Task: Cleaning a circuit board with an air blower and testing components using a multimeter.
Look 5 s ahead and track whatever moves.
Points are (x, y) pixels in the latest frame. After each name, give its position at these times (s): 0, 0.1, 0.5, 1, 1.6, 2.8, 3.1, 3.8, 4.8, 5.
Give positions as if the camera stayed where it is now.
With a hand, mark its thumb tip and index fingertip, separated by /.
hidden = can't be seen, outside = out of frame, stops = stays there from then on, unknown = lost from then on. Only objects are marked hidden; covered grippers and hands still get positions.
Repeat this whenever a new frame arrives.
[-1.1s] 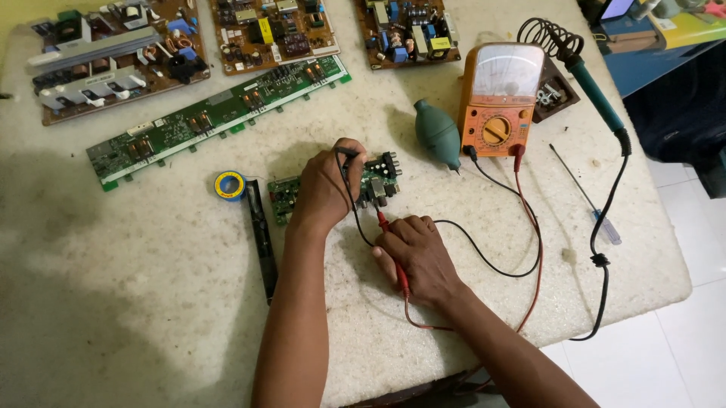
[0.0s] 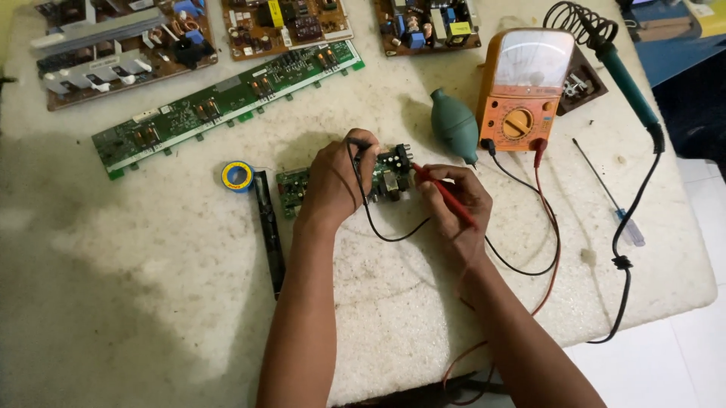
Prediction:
red multimeter probe: (446, 197) (449, 198) (449, 197) (449, 197) (432, 234) (418, 231) (418, 234) (408, 236) (460, 173) (464, 179)
right hand: (418, 184)/(429, 177) (420, 185)/(428, 180) (422, 181)/(427, 177) (424, 184)/(429, 180) (396, 219)/(406, 213) (386, 216)/(393, 213) (386, 217)/(392, 216) (378, 222)/(383, 217) (426, 159)/(445, 149) (430, 159)/(429, 151)

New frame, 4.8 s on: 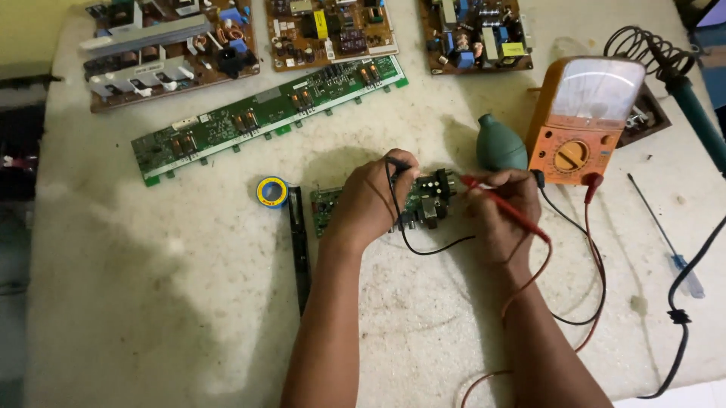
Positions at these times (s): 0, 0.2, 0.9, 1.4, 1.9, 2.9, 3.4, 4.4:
small green circuit board with connectors: (415, 202) (415, 202) (404, 235) (417, 208) (418, 205) (423, 205) (422, 200) (433, 196)
red multimeter probe: (506, 207) (510, 215) (480, 249) (490, 240) (488, 237) (512, 239) (511, 235) (521, 231)
black multimeter probe: (399, 165) (398, 164) (395, 185) (366, 172) (365, 172) (363, 171) (366, 171) (357, 167)
left hand: (412, 171)/(415, 164) (413, 169)/(417, 165) (419, 190)/(419, 182) (394, 151)/(388, 148) (392, 157)/(387, 154) (393, 153)/(386, 149) (397, 149)/(388, 146) (385, 155)/(380, 143)
right hand: (469, 189)/(490, 180) (474, 190)/(473, 181) (453, 217)/(450, 202) (438, 218)/(431, 200) (446, 215)/(440, 193) (449, 204)/(445, 188) (454, 204)/(452, 185) (468, 199)/(465, 184)

